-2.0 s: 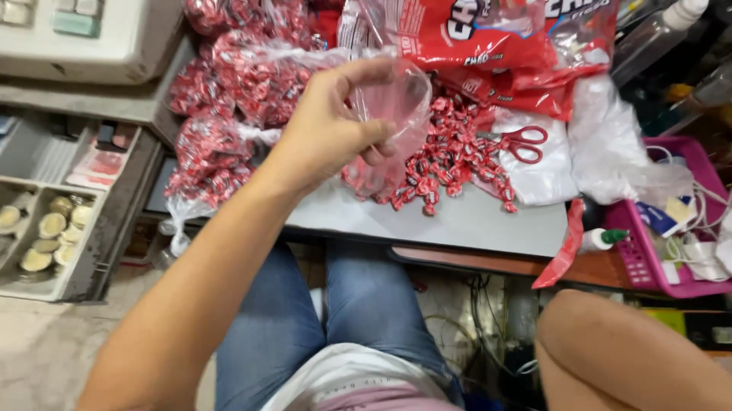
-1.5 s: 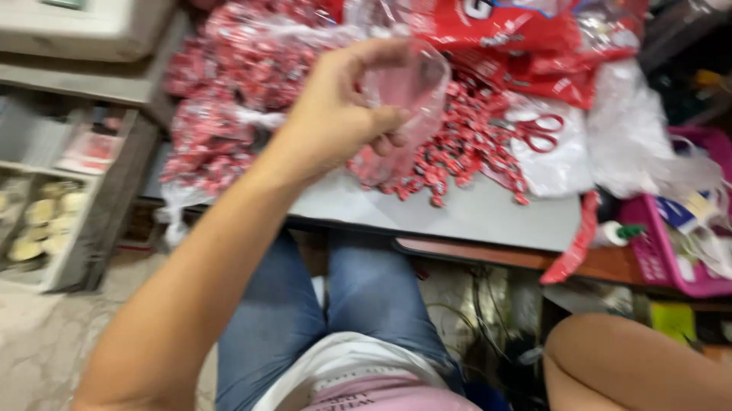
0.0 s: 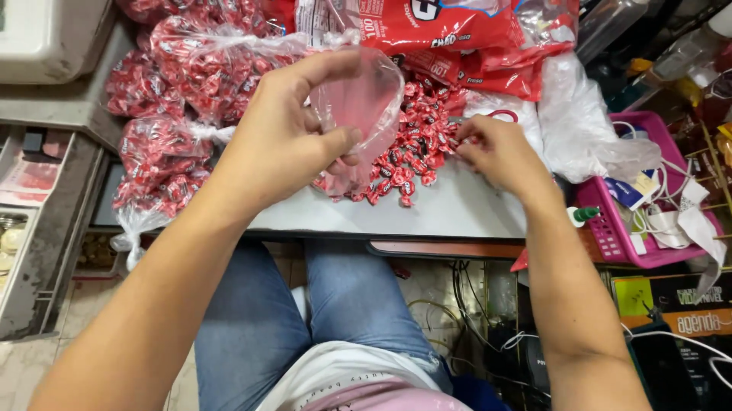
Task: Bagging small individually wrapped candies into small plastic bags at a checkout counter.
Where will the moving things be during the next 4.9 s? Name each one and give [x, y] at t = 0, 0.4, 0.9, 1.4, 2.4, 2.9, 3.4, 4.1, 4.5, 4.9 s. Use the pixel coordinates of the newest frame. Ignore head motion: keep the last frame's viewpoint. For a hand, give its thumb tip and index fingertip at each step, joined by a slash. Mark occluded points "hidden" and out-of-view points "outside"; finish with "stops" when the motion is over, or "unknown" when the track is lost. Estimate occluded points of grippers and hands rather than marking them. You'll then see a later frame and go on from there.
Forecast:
small clear plastic bag of candies: [357, 118] [372, 120] [357, 112] [362, 111] [354, 112] [351, 112] [367, 114] [359, 114] [357, 130] [343, 116]
handful of red wrapped candies: [462, 143] [402, 77] hidden hidden hidden hidden hidden hidden hidden hidden
handful of red wrapped candies: hidden hidden hidden hidden hidden hidden [438, 178] [432, 165] [388, 78] hidden
left hand: [352, 136]/[367, 61] [382, 134]/[392, 66] [359, 127]/[364, 54] [366, 125]/[378, 57] [356, 120]/[355, 47] [354, 126]/[361, 51] [370, 130]/[385, 59] [363, 129]/[367, 61] [367, 128]/[386, 53] [346, 125]/[347, 49]
right hand: [462, 151]/[457, 144] [413, 95]/[391, 32] [422, 146]/[438, 95] [450, 79]/[452, 68] [408, 132]/[399, 117] [481, 83]/[479, 60] [449, 79]/[458, 57] [438, 174]/[427, 168] [374, 93]/[361, 64] [403, 143]/[399, 110]

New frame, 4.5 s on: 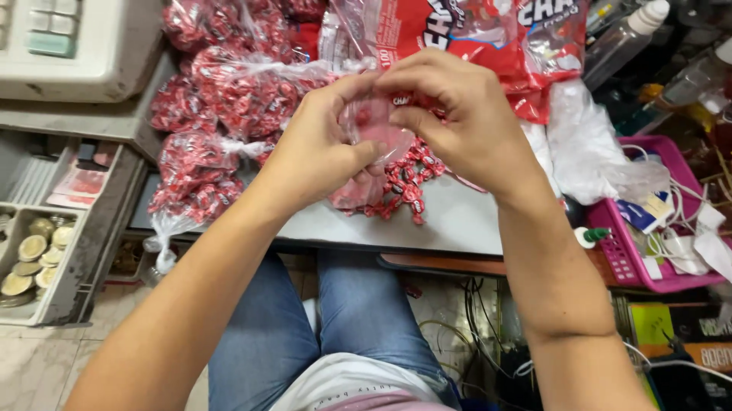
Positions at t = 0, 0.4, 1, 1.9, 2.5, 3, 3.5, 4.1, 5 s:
small clear plastic bag of candies: [371, 146] [358, 134] [364, 135] [363, 138] [368, 139] [356, 140] [363, 140] [366, 151] [362, 157]
handful of red wrapped candies: hidden hidden hidden [434, 164] [391, 73] hidden hidden hidden hidden
handful of red wrapped candies: hidden hidden hidden hidden hidden hidden [429, 148] [386, 80] hidden
left hand: [380, 145]/[399, 79] [361, 142]/[364, 75] [369, 144]/[374, 79] [357, 149]/[372, 81] [368, 143]/[379, 77] [347, 141]/[364, 74] [361, 141]/[369, 77] [371, 144]/[382, 87] [363, 147]/[386, 84]
right hand: [387, 113]/[376, 88] [414, 160]/[411, 130] [454, 143]/[442, 142] [443, 166]/[434, 158] [394, 90]/[375, 57] [405, 140]/[408, 102] [434, 145]/[425, 141] [385, 88]/[376, 63] [377, 113]/[371, 94]

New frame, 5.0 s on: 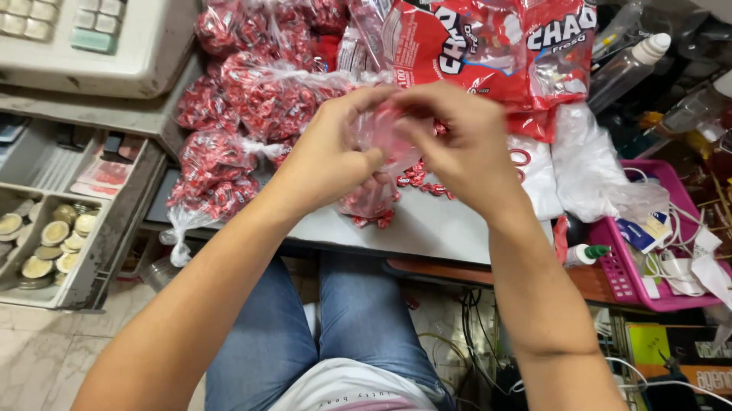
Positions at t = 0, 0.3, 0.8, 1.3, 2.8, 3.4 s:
small clear plastic bag of candies: [377, 162] [369, 172] [336, 208] [331, 263] [361, 310] [365, 298]
left hand: [379, 153]/[404, 94] [351, 146]/[381, 115] [340, 176]/[391, 165] [360, 285]/[369, 297] [356, 302]/[352, 297] [370, 306]/[374, 301]
right hand: [396, 121]/[392, 103] [362, 160]/[377, 85] [352, 281]/[377, 286] [440, 293]/[444, 306] [366, 303]/[379, 297] [370, 301]/[364, 289]

